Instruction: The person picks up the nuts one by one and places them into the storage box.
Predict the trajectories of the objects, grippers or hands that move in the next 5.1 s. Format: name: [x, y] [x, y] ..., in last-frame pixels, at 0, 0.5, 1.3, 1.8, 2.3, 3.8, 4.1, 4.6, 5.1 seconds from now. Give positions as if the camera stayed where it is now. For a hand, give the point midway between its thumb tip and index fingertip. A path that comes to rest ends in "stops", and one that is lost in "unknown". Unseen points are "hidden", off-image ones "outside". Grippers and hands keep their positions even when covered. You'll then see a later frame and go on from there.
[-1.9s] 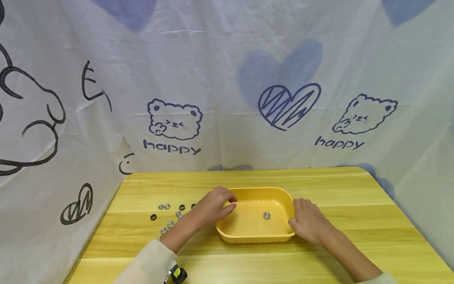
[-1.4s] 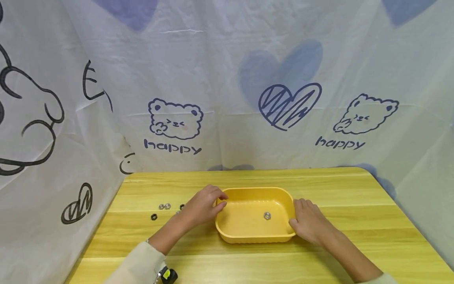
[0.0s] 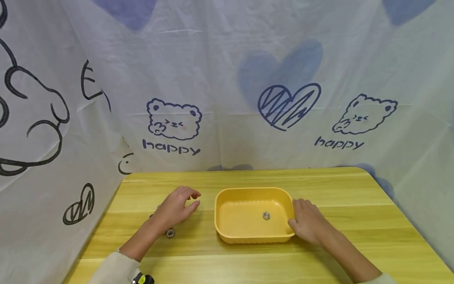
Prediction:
silver hex nut: hidden [181, 219] [181, 218] [181, 217] [181, 217] [188, 212] [190, 210] [197, 206] [204, 202]
left hand: [200, 196] [192, 201] [186, 209] [184, 213] [184, 214] [190, 210] [192, 208] [199, 205] [204, 201]

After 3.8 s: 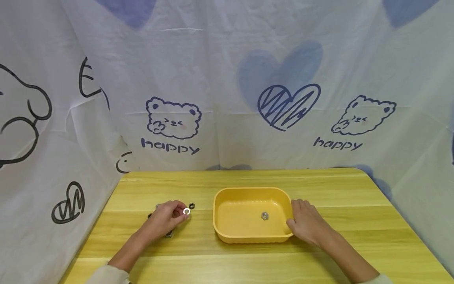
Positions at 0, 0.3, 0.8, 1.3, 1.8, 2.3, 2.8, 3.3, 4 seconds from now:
silver hex nut: [187, 211] [189, 210] [196, 206] [203, 202] [209, 199] [217, 198] [225, 198] [231, 197] [240, 198]
left hand: [189, 209] [191, 207] [198, 204] [203, 201] [209, 198] [217, 197] [224, 198] [229, 196] [238, 197]

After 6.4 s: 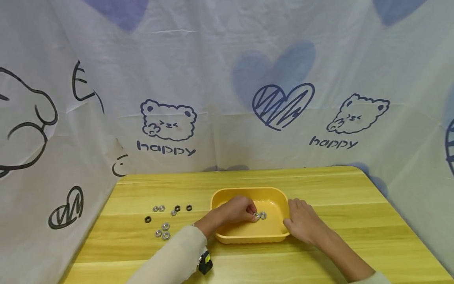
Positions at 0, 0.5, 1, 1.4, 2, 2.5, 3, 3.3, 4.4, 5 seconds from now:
left hand: [253, 213] [254, 215] [244, 214] [240, 209] [227, 204] [214, 201] [203, 197] [196, 198] [192, 204] [191, 204]

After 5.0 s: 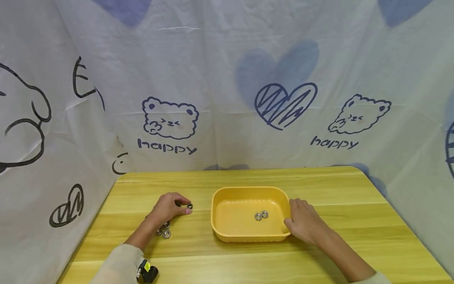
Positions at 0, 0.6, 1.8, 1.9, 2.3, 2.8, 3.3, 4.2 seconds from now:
black hex nut: [190, 206] [190, 205] [193, 198] [195, 197] [198, 195] [202, 193] [206, 192] [216, 191]
left hand: [192, 203] [192, 203] [195, 195] [196, 195] [199, 193] [203, 191] [207, 190] [216, 191]

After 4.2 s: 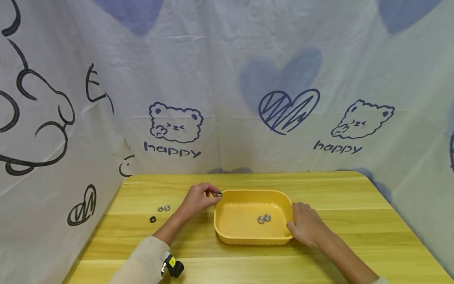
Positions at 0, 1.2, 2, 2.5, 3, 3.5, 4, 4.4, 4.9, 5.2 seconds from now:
black hex nut: [219, 194] [237, 196] [249, 200] [256, 200] [263, 205] [264, 207] [261, 210] stops
left hand: [219, 193] [235, 194] [248, 199] [253, 199] [259, 203] [261, 206] [259, 209] stops

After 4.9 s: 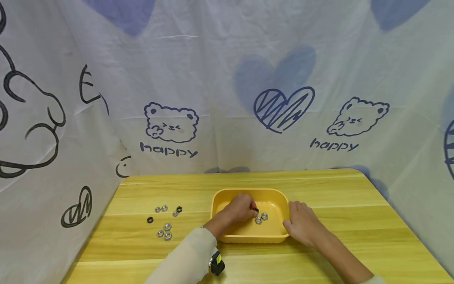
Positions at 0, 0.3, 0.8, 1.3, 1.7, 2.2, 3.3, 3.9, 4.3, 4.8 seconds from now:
left hand: [254, 209] [253, 209] [252, 209] [248, 208] [246, 205] [241, 199] [218, 196] [206, 199] [199, 201] [191, 204]

